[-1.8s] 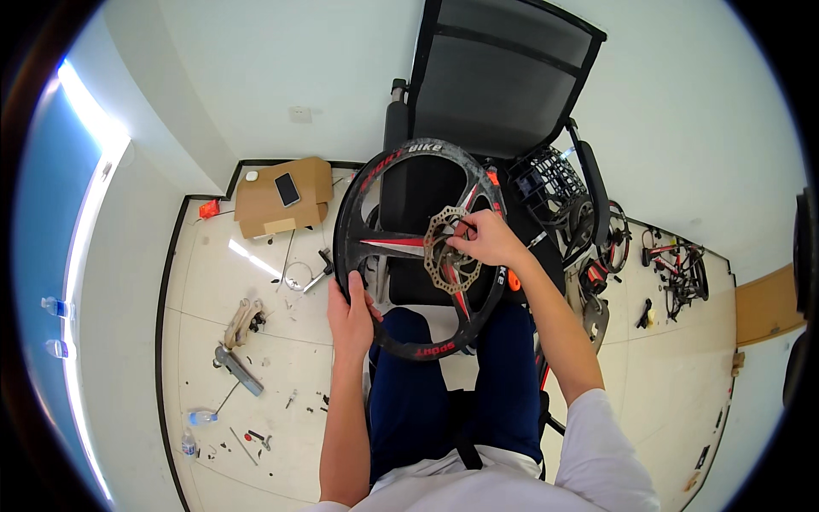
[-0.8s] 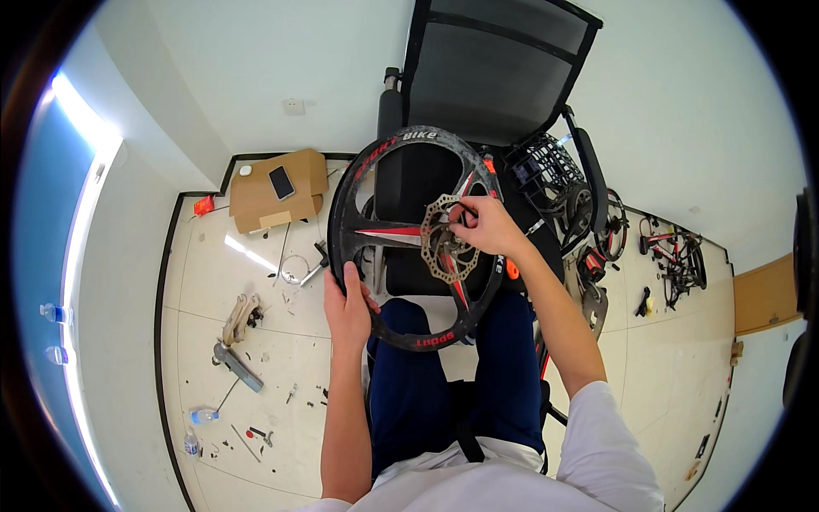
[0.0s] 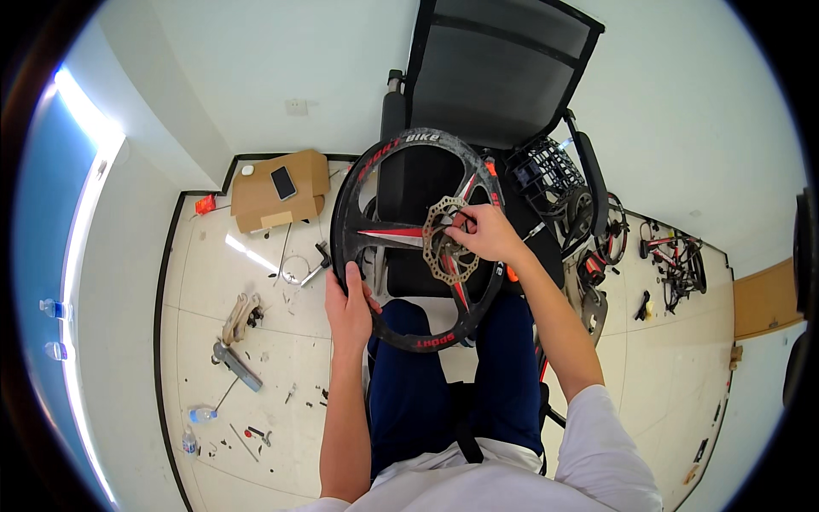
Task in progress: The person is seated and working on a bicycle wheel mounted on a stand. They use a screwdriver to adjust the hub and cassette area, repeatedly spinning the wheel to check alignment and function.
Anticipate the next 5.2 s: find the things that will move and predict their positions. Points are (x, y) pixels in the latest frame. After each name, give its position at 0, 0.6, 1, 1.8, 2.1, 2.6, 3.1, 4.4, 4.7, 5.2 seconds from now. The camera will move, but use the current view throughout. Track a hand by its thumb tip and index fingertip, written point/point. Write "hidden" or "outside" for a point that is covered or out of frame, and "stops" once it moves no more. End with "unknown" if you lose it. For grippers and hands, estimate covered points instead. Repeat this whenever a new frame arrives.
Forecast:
black and red three-spoke bicycle wheel with brake disc: (425, 238) (428, 248) (468, 254) (480, 257) (483, 257) (482, 259) (478, 254) (477, 252) (479, 253) (492, 265)
small black hex key: (465, 215) hidden hidden (514, 260) (512, 261) hidden hidden hidden hidden hidden
left hand: (350, 263)/(357, 279) (368, 273)/(362, 285) (435, 288)/(417, 302) (457, 297)/(435, 310) (459, 299)/(436, 310) (465, 300)/(443, 309) (449, 299)/(424, 288) (430, 285)/(399, 261) (437, 290)/(402, 264) (467, 306)/(444, 315)
right hand: (456, 235)/(460, 228) (474, 244)/(468, 253) (497, 256)/(490, 268) (493, 261)/(494, 261) (497, 258)/(499, 263) (507, 264)/(499, 271) (497, 272)/(494, 266) (495, 257)/(496, 257) (492, 251)/(486, 255) (514, 266)/(509, 269)

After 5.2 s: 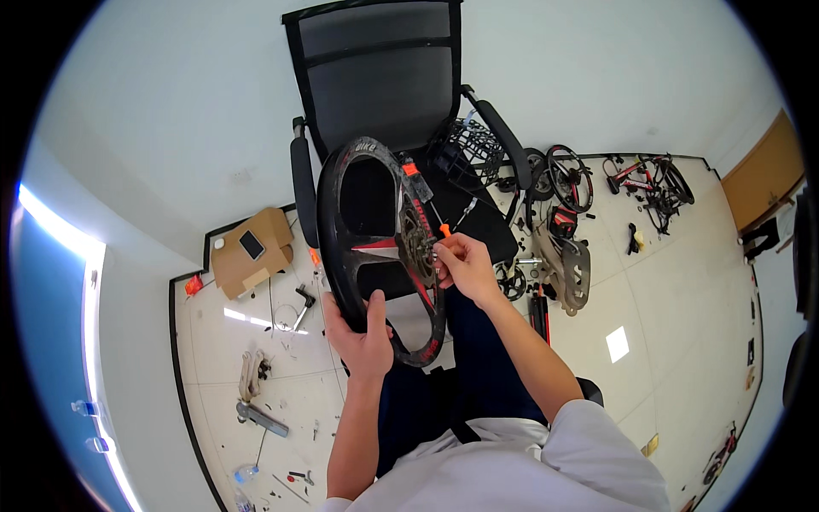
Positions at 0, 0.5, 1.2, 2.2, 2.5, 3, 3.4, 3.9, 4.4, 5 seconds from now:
black and red three-spoke bicycle wheel with brake disc: (388, 248) (386, 246) (390, 245) (387, 245) (387, 245) (389, 245) (389, 245) (390, 247) (396, 248) (413, 249)
small black hex key: hidden hidden (450, 264) (448, 245) (450, 247) (451, 244) (452, 242) (449, 245) (452, 244) (456, 254)
left hand: (376, 290)/(361, 303) (380, 288)/(362, 303) (394, 292)/(373, 310) (389, 293)/(373, 301) (389, 292)/(370, 306) (391, 294)/(372, 309) (396, 295)/(377, 309) (396, 295)/(376, 307) (398, 294)/(381, 307) (397, 311)/(377, 304)

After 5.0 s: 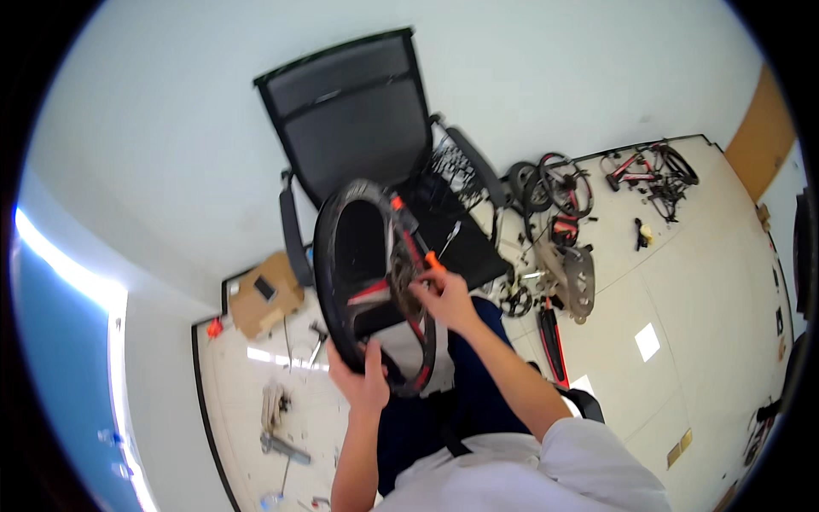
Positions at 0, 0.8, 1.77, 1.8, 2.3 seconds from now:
left hand: (370, 344)/(353, 339) (394, 349)/(380, 353) (383, 351)/(368, 344) stops

